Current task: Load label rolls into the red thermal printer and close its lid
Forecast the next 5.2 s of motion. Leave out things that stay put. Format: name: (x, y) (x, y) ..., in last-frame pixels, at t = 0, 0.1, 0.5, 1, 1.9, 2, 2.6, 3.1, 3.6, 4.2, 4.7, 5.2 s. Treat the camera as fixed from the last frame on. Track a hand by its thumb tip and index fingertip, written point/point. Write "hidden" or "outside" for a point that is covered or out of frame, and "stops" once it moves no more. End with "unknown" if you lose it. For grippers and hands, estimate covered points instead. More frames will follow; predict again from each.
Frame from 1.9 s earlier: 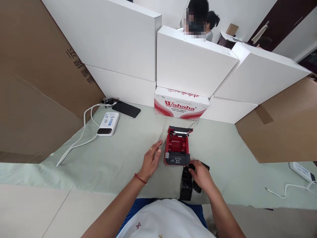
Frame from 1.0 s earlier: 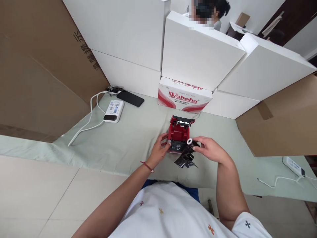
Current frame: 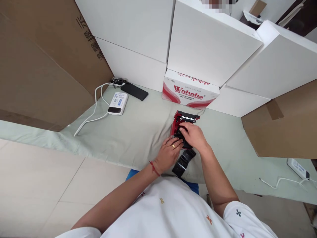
black label roll with short tail: (182, 132) (182, 133) (182, 133) (182, 133) (182, 133) (182, 133) (182, 133) (182, 132) (205, 152) (208, 154) stops
black label roll with long tail: (186, 159) (186, 159) (186, 159) (186, 159) (186, 159) (186, 159) (186, 159) (186, 159) (186, 159) (191, 156) (184, 134) (182, 134)
left hand: (179, 149)/(186, 145) (179, 149)/(186, 146) (181, 153)/(188, 150) (170, 138)/(180, 126) (176, 136)/(170, 118) (176, 137)/(170, 117) (167, 131)/(165, 123) (157, 133)/(159, 128) stops
right hand: (181, 127)/(178, 125) (187, 121)/(182, 118) (190, 129)/(183, 124) (190, 138)/(183, 133) (185, 160)/(175, 156) (185, 159)/(175, 156) (189, 134)/(182, 132) (184, 133)/(183, 128) (206, 153)/(207, 150) (192, 161)/(189, 158) (185, 134)/(183, 129) (181, 132)/(177, 128)

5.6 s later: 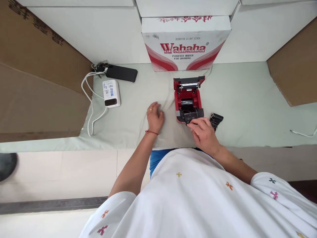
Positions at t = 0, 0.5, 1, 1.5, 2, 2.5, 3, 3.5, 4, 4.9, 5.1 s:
black label roll with short tail: (216, 120) (216, 120) (216, 120) (216, 120) (216, 120) (216, 120) (216, 120) (216, 120) (216, 120) (204, 112) (189, 105)
black label roll with long tail: (187, 104) (190, 106) hidden hidden hidden hidden (187, 105) (190, 104) (214, 113) (209, 113) (209, 113)
left hand: (160, 110)/(161, 105) (181, 85)/(181, 79) (178, 113)/(188, 108) (178, 113)/(188, 110) (180, 111)/(170, 92) (177, 111)/(168, 93) (174, 114)/(173, 105) (173, 118)/(176, 109) stops
right hand: (193, 128)/(183, 126) (191, 135)/(182, 134) (208, 113)/(200, 95) (203, 112)/(193, 104) (199, 127)/(187, 120) (198, 125)/(187, 122) (190, 103)/(187, 103) (192, 106)/(189, 101) (212, 113)/(210, 108) (203, 113)/(195, 108) (191, 105)/(188, 103)

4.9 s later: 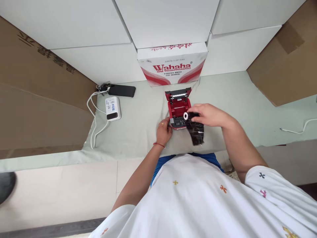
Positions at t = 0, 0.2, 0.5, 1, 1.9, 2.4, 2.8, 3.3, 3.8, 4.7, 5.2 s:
black label roll with short tail: (191, 117) (180, 112) (179, 114) (180, 111) hidden hidden hidden (181, 111) (179, 115) (214, 119) (215, 119)
black label roll with long tail: (199, 138) (199, 138) (199, 138) (199, 138) (199, 138) (199, 138) (199, 138) (199, 138) (199, 138) (199, 138) (200, 119)
left hand: (169, 127)/(171, 118) (168, 127)/(171, 118) (168, 127)/(171, 118) (160, 112)/(159, 105) (168, 121)/(177, 118) (169, 117)/(171, 108) (172, 120)/(162, 103) (172, 120)/(168, 106) (174, 121)/(170, 110) (174, 120)/(172, 113) (174, 120)/(172, 114)
right hand: (192, 119)/(186, 115) (183, 113)/(180, 111) (175, 114)/(176, 109) (188, 135)/(178, 128) (190, 137)/(182, 137) (190, 138)/(184, 140) (190, 138)/(184, 139) (193, 113)/(186, 113) (174, 115)/(175, 108) (208, 116)/(207, 111) (200, 122)/(193, 119)

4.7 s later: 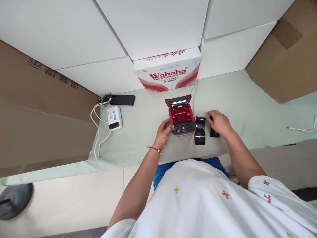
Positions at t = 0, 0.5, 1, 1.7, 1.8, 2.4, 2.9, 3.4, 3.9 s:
black label roll with long tail: (200, 125) (196, 127) (181, 122) (180, 118) (180, 118) hidden hidden hidden hidden
left hand: (172, 127)/(171, 120) (173, 127)/(171, 120) (173, 127)/(171, 120) (172, 127)/(171, 120) (172, 127)/(170, 119) (175, 128)/(175, 121) (175, 128)/(176, 121) (174, 127)/(176, 120) (163, 132)/(174, 116)
right hand: (208, 119)/(206, 114) (198, 128)/(192, 124) (176, 123)/(178, 116) (190, 109)/(185, 101) (190, 98)/(189, 87) (191, 123)/(186, 123) (187, 126)/(184, 125) (191, 122)/(185, 120) (193, 125)/(187, 123)

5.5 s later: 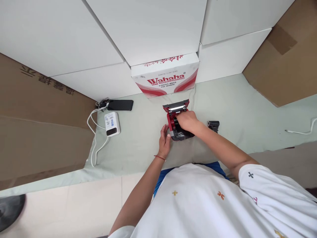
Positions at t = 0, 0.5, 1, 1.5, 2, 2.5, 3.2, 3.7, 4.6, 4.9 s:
black label roll with short tail: (213, 126) (213, 126) (215, 134) (214, 135) (180, 124) (178, 126) (180, 125) (181, 125) hidden hidden
black label roll with long tail: (180, 124) (193, 121) (200, 133) stops
left hand: (169, 134)/(166, 124) (169, 134)/(170, 126) (169, 134)/(171, 127) (169, 135)/(171, 127) (169, 134)/(171, 127) (169, 134)/(171, 127) (165, 129)/(168, 125) (166, 108)/(169, 102) (167, 131)/(177, 123) (165, 130)/(176, 122)
right hand: (175, 123)/(175, 118) (193, 125)/(189, 121) (207, 126)/(204, 121) (208, 138)/(206, 135) (178, 123)/(176, 120) (176, 124)/(174, 121) (190, 145)/(180, 145) (190, 146)/(183, 148) stops

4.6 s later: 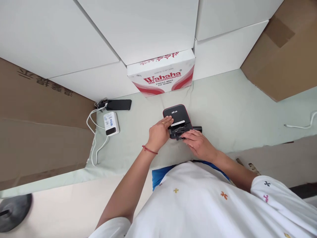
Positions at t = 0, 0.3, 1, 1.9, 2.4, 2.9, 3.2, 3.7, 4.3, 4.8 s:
black label roll with short tail: hidden hidden hidden (178, 123) (176, 122) (183, 118) (213, 127) stops
black label roll with long tail: (197, 130) (197, 130) (197, 130) (197, 130) (197, 130) (197, 130) (197, 130) (198, 138) (177, 120) (176, 123)
left hand: (165, 129)/(175, 121) (162, 128)/(173, 120) (165, 132)/(174, 123) (170, 130)/(161, 114) (169, 134)/(169, 127) (169, 137)/(172, 130) stops
right hand: (187, 142)/(180, 145) (189, 144)/(182, 145) (190, 131)/(182, 122) (190, 143)/(178, 138) (174, 123)/(174, 118) (186, 120)/(181, 115) (215, 125)/(212, 122) (201, 138)/(196, 136) (183, 119)/(177, 117) (172, 118)/(171, 119)

